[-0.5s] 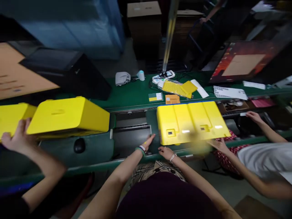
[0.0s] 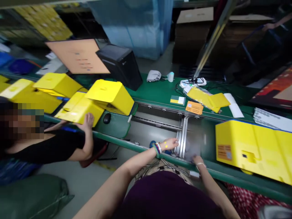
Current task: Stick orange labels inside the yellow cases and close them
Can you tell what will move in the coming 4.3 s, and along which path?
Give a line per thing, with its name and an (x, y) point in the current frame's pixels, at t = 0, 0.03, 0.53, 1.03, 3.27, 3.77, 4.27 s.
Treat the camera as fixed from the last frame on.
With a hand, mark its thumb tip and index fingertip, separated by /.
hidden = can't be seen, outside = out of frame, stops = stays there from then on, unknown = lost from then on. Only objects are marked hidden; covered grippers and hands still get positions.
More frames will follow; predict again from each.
yellow plastic case with blue base: (80, 109) (80, 109) (80, 109) (80, 109) (127, 118) (133, 118) (132, 117)
yellow plastic case with blue base: (111, 96) (111, 96) (111, 96) (111, 96) hidden (184, 111) (183, 129)
dark green conveyor tray: (105, 122) (105, 122) (105, 122) (105, 122) (150, 133) (149, 130) (149, 130)
right hand: (191, 156)/(191, 158) (194, 157)/(193, 160) (181, 151)/(182, 154) (158, 158)/(158, 157) unknown

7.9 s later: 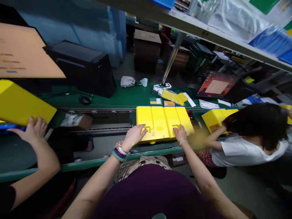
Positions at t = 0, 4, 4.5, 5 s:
yellow plastic case with blue base: (151, 123) (137, 124) (144, 123) (150, 120)
left hand: (146, 130)/(145, 125) (81, 139)/(82, 139) (88, 134)/(87, 136) (106, 124)/(101, 127)

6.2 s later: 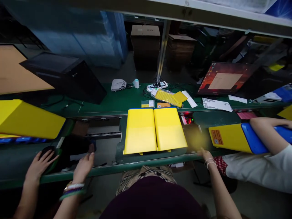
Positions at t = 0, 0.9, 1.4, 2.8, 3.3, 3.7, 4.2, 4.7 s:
orange printed label: (163, 105) (163, 103) hidden (132, 137) (121, 142) (117, 135) (111, 139) (114, 142)
orange printed label: hidden hidden hidden (138, 135) (140, 131) (144, 115) stops
left hand: (105, 142)/(102, 137) (136, 133)/(134, 124) (135, 133)/(134, 124) (126, 134)/(129, 138) (122, 136)/(126, 140) (113, 137)/(117, 138) (125, 138)/(129, 140) (133, 147)/(135, 147)

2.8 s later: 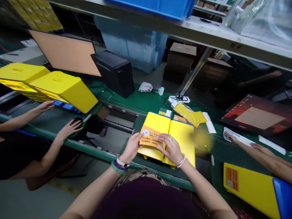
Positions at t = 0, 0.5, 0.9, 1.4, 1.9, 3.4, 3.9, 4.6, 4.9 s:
orange printed label: (151, 137) (137, 138) (135, 130) (131, 131) (133, 137) (149, 127) (145, 137) (150, 132) (152, 131)
orange printed label: (152, 138) (156, 135) (162, 122) stops
left hand: (145, 133)/(145, 137) (142, 133)/(143, 138) (135, 131)/(137, 134) (146, 137)/(147, 140) (149, 147)/(150, 148) (130, 144)/(128, 149) (145, 138)/(146, 138) (147, 137)/(147, 136) (145, 132)/(144, 129)
right hand: (158, 147)/(158, 141) (160, 136)/(157, 134) (159, 128)/(156, 126) (147, 145)/(143, 140) (152, 148)/(150, 146) (172, 143)/(170, 141) (165, 143)/(166, 136) (160, 140)/(162, 142) (162, 139)/(164, 141)

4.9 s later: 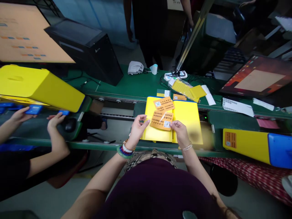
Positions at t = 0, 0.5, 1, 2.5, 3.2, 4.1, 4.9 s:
orange printed label: (162, 120) (159, 122) (159, 125) (159, 128) stops
left hand: (149, 120)/(147, 117) (150, 121)/(148, 123) (148, 124)/(148, 128) (149, 127)/(149, 129) (149, 127)/(148, 130) (149, 127)/(148, 130) (149, 130)/(148, 124)
right hand: (170, 124)/(172, 125) (169, 126)/(171, 126) (169, 128)/(169, 130) (170, 130)/(170, 132) (170, 130)/(170, 133) (170, 130)/(170, 132) (179, 131)/(179, 134)

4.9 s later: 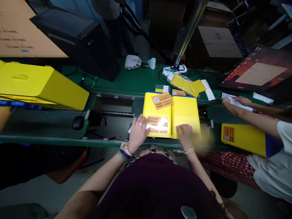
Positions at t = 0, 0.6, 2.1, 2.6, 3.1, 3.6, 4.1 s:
orange printed label: (162, 100) (160, 99) (158, 123) (151, 123) (173, 116) (177, 115) (168, 119)
white label backing paper: hidden hidden hidden hidden (135, 120) (132, 129) (133, 129)
left hand: (147, 126)/(146, 121) (162, 132)/(160, 119) (158, 133)/(157, 134) (162, 133)/(161, 133) (125, 127)/(124, 128) (131, 135)/(132, 136) (138, 138)/(136, 142)
right hand: (177, 127)/(177, 129) (167, 105)/(161, 99) (165, 134)/(162, 127) (163, 132)/(162, 132) (189, 116)/(188, 117) (188, 119)/(188, 119) (177, 125)/(175, 124)

